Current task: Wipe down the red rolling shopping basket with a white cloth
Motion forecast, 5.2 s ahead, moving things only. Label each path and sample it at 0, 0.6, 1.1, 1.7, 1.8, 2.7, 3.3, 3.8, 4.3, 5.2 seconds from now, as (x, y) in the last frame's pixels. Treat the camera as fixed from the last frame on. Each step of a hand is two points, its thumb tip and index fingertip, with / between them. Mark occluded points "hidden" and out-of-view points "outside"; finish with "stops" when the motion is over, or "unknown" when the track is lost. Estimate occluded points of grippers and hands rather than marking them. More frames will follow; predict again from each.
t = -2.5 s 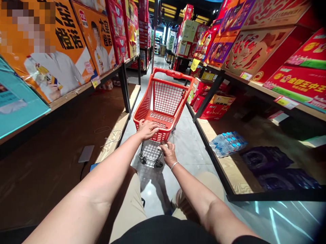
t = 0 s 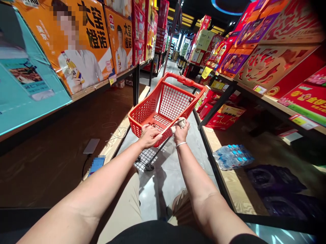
red rolling shopping basket: (163, 113) (163, 113) (161, 115) (179, 119) (182, 119) (181, 117) (181, 117) (182, 117) (184, 118) (186, 115)
white cloth: (181, 123) (165, 125) (174, 115) (191, 121) (204, 117) (173, 125) (180, 129) (177, 135) (166, 148) (187, 133)
left hand: (162, 135)/(161, 138) (162, 138)/(161, 137) (155, 138)/(152, 141) (161, 134)/(157, 132) (161, 135)/(157, 132) (158, 136)/(160, 130) (159, 129)/(160, 130) (156, 128)/(158, 129) (155, 127)/(156, 128) (172, 129)/(172, 122)
right hand: (175, 128)/(180, 119) (171, 130)/(164, 122) (175, 116)/(174, 115) (194, 124)/(189, 117) (205, 119)/(201, 113) (173, 133)/(170, 124) (179, 133)/(182, 124) (177, 139)/(179, 131) (169, 151)/(167, 145) (187, 135)/(190, 132)

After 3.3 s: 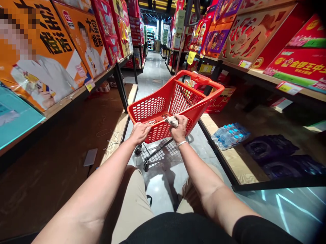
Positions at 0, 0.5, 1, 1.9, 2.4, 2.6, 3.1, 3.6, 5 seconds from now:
red rolling shopping basket: (171, 110) (172, 110) (173, 110) (175, 107) (175, 110) (174, 111) (173, 113) (174, 113) (166, 116)
white cloth: (172, 121) (171, 128) (163, 143) (180, 124) (172, 138) (183, 116) (170, 116) (182, 122) (172, 142)
left hand: (151, 126)/(153, 127) (148, 126)/(150, 127) (147, 125)/(149, 126) (164, 124)/(163, 117) (159, 124)/(160, 117) (158, 124)/(158, 117) (156, 125)/(159, 114) (167, 123)/(168, 115) (149, 121)/(152, 116)
right hand: (172, 126)/(173, 117) (172, 132)/(173, 124) (167, 146)/(164, 140) (181, 126)/(184, 122) (175, 140)/(172, 135) (185, 121)/(185, 112) (173, 120)/(167, 114) (186, 129)/(182, 118) (171, 144)/(168, 145)

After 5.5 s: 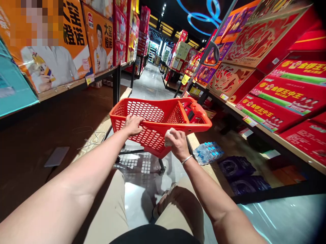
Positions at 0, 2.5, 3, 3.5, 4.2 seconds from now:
red rolling shopping basket: (159, 125) (149, 120) (147, 120) (148, 121) (152, 124)
white cloth: (169, 138) (184, 106) (173, 109) (172, 112) (185, 126)
left hand: (141, 127)/(144, 123) (158, 123)/(157, 124) (153, 122)/(154, 123) (154, 122)/(154, 123) (151, 120)/(152, 122)
right hand: (168, 138)/(165, 135) (185, 109)/(182, 103) (166, 103)/(168, 100) (166, 106)/(168, 109) (183, 134)/(178, 128)

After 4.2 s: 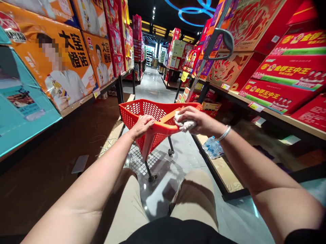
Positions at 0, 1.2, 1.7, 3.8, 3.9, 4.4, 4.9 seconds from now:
red rolling shopping basket: (155, 124) (168, 123) (170, 122) (159, 124) (159, 123) stops
white cloth: (183, 121) (197, 109) (174, 120) hidden (172, 117) (176, 129) (185, 114)
left hand: (153, 121)/(155, 123) (161, 121)/(153, 128) (164, 120)/(167, 112) (171, 126)/(169, 119) (169, 126)/(168, 118) (167, 124)/(169, 121) (164, 124)/(161, 123)
right hand: (183, 128)/(178, 124) (193, 114)/(192, 108) (173, 127)/(168, 122) unknown

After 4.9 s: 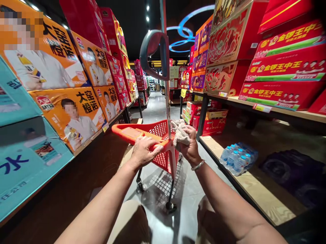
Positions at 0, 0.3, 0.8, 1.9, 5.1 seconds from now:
red rolling shopping basket: (157, 144) (152, 147) (151, 150) (154, 147) (161, 143)
white cloth: (180, 134) (168, 107) (176, 82) (132, 115) (163, 138)
left hand: (162, 147)/(160, 146) (161, 147)/(158, 147) (158, 146)/(157, 147) (159, 145)/(156, 146) (141, 142)/(137, 136)
right hand: (175, 139)/(178, 132) (165, 109)/(171, 103) (167, 91)/(171, 79) (130, 110)/(130, 112) (163, 145)/(160, 140)

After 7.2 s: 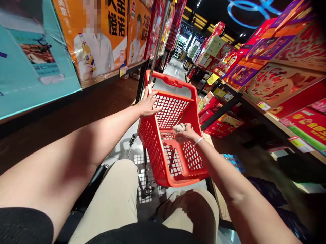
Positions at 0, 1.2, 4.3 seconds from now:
white cloth: (179, 129) (186, 107) (159, 139)
left hand: (159, 107)/(158, 101) (159, 110)/(159, 90) (133, 109)/(131, 98)
right hand: (176, 132)/(181, 125) (182, 111)/(180, 106) (156, 143)/(158, 135)

